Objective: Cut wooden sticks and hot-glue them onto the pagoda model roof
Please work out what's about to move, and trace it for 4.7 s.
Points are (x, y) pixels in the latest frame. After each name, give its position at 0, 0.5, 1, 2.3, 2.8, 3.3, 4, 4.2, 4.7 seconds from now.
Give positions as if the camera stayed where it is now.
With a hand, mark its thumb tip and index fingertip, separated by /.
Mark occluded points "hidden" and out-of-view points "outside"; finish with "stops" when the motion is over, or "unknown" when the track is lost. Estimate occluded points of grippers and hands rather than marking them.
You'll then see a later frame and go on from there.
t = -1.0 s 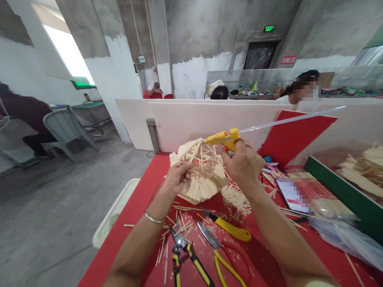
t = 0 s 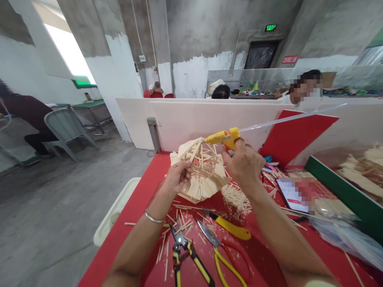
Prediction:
yellow hot glue gun: (227, 139) (230, 142) (300, 215) (284, 283) stops
thin wooden stick: (189, 207) (189, 207) (189, 207) (189, 207) (189, 207) (189, 207) (189, 207) (190, 208) (211, 215)
left hand: (191, 161)/(190, 167) (168, 179)/(171, 180) (185, 218)/(186, 220) (167, 218)/(165, 214) (135, 225)/(139, 221) (153, 222)/(156, 218) (173, 206)/(176, 208) (171, 209)/(175, 209) (197, 227)/(199, 212)
right hand: (225, 147)/(235, 140) (228, 148)/(237, 139) (269, 214)/(288, 204) (245, 209)/(244, 205) (226, 236)/(221, 229) unknown

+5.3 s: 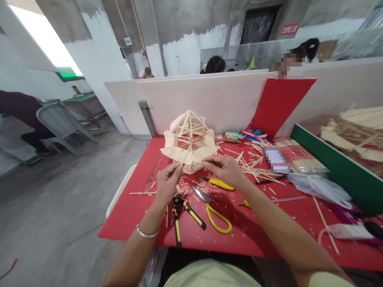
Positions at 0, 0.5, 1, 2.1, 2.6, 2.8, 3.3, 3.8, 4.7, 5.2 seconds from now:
thin wooden stick: (193, 163) (161, 136) (168, 138) (187, 138) (185, 137) (186, 136) (186, 132) (188, 133) (192, 131) (192, 129)
left hand: (182, 166)/(184, 165) (164, 135)/(163, 137) (171, 134)/(169, 137) (188, 141)/(187, 143) (194, 138)/(192, 141) (198, 135)/(194, 139) (198, 133)/(195, 139) (192, 131)/(196, 139) (190, 139)/(190, 142) (191, 136)/(192, 140)
right hand: (204, 163)/(201, 161) (194, 140)/(194, 135) (191, 138)/(191, 136) (202, 135)/(203, 122) (197, 131)/(201, 114) (197, 130)/(200, 115) (197, 129)/(199, 115) (199, 128)/(200, 115) (198, 127)/(197, 131) (205, 123)/(202, 120)

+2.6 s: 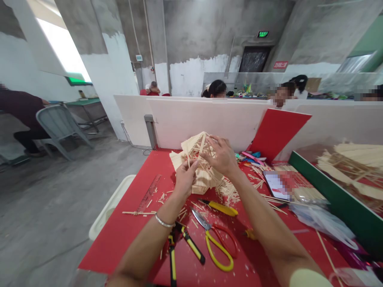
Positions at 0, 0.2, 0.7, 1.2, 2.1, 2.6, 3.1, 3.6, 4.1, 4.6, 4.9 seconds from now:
thin wooden stick: (188, 156) (189, 156) (190, 151) (193, 152) (196, 152) (196, 149) (197, 148) (197, 150) (196, 148) (200, 149) (200, 150)
left hand: (199, 161)/(196, 162) (203, 157)/(198, 160) (203, 155)/(200, 160) (197, 153)/(200, 160) (195, 162)/(195, 164) (196, 158)/(196, 162) (196, 157)/(196, 161) (195, 161)/(194, 166) (196, 159)/(194, 162) (199, 159)/(198, 162) (200, 161)/(199, 164)
right hand: (202, 154)/(207, 137) (203, 153)/(206, 137) (203, 152)/(205, 138) (205, 151)/(206, 138) (204, 150)/(203, 154) (210, 146)/(208, 142) (208, 146)/(206, 140) (202, 150)/(199, 150) (211, 185)/(210, 184) (210, 147)/(208, 142) (206, 145)/(204, 140)

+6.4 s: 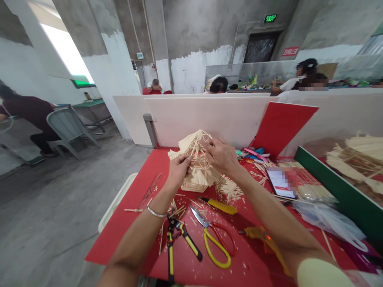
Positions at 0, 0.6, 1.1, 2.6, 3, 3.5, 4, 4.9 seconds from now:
thin wooden stick: (194, 146) (194, 147) (194, 146) (195, 149) (195, 149) (192, 175) (199, 195) (166, 195)
left hand: (193, 157)/(192, 159) (195, 157)/(193, 159) (196, 155)/(194, 158) (196, 158)/(196, 163) (196, 158)/(196, 163) (191, 189)/(194, 189) (196, 211)/(199, 212) (163, 216)/(168, 215)
right hand: (207, 149)/(199, 140) (205, 147)/(198, 139) (205, 147)/(198, 139) (206, 147)/(199, 139) (205, 147)/(199, 138) (239, 200)/(231, 190) (222, 247)/(219, 231) (168, 263)/(177, 223)

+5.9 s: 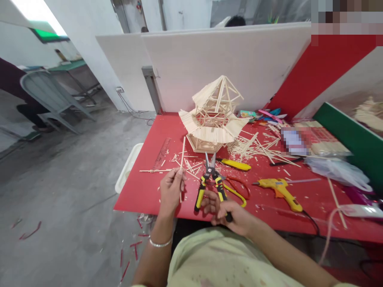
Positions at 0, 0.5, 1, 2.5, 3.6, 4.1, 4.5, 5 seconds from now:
black and yellow wire cutters: (211, 176) (215, 181) (210, 180) (214, 186) (219, 194) (207, 184) (199, 178) (207, 182)
thin wooden stick: (183, 155) (194, 153) (206, 156) (209, 163) (205, 164) hidden hidden hidden
left hand: (182, 171)/(185, 176) (192, 169)/(194, 174) (195, 174)/(198, 182) (198, 181)/(198, 192) (195, 175)/(193, 164) (176, 158)/(175, 156) (192, 166)/(192, 161) (201, 168)/(201, 164)
right hand: (220, 215)/(200, 189) (224, 205)/(212, 178) (223, 200)/(215, 171) (223, 204)/(216, 177) (239, 230)/(217, 215) unknown

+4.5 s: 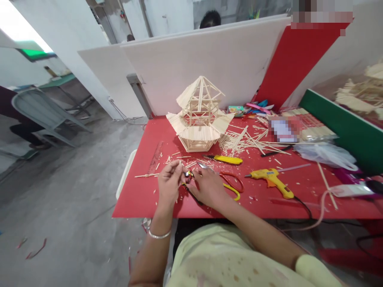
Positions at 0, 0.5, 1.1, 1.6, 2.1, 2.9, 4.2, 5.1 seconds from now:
thin wooden stick: hidden hidden (192, 163) (189, 168) (187, 174) (190, 155) (203, 121) (207, 109)
left hand: (181, 166)/(181, 161) (190, 167)/(191, 163) (198, 170)/(199, 172) (195, 172)/(198, 177) (186, 165)/(187, 165) (192, 155)/(191, 156) (198, 124)/(196, 126) (201, 105)/(199, 113)
right hand: (194, 184)/(197, 172) (227, 184)/(224, 168) (213, 189)/(213, 169) (211, 191)/(210, 173) (217, 181)/(221, 169) (198, 172)/(200, 182) (217, 114)/(213, 114) (224, 97)/(217, 95)

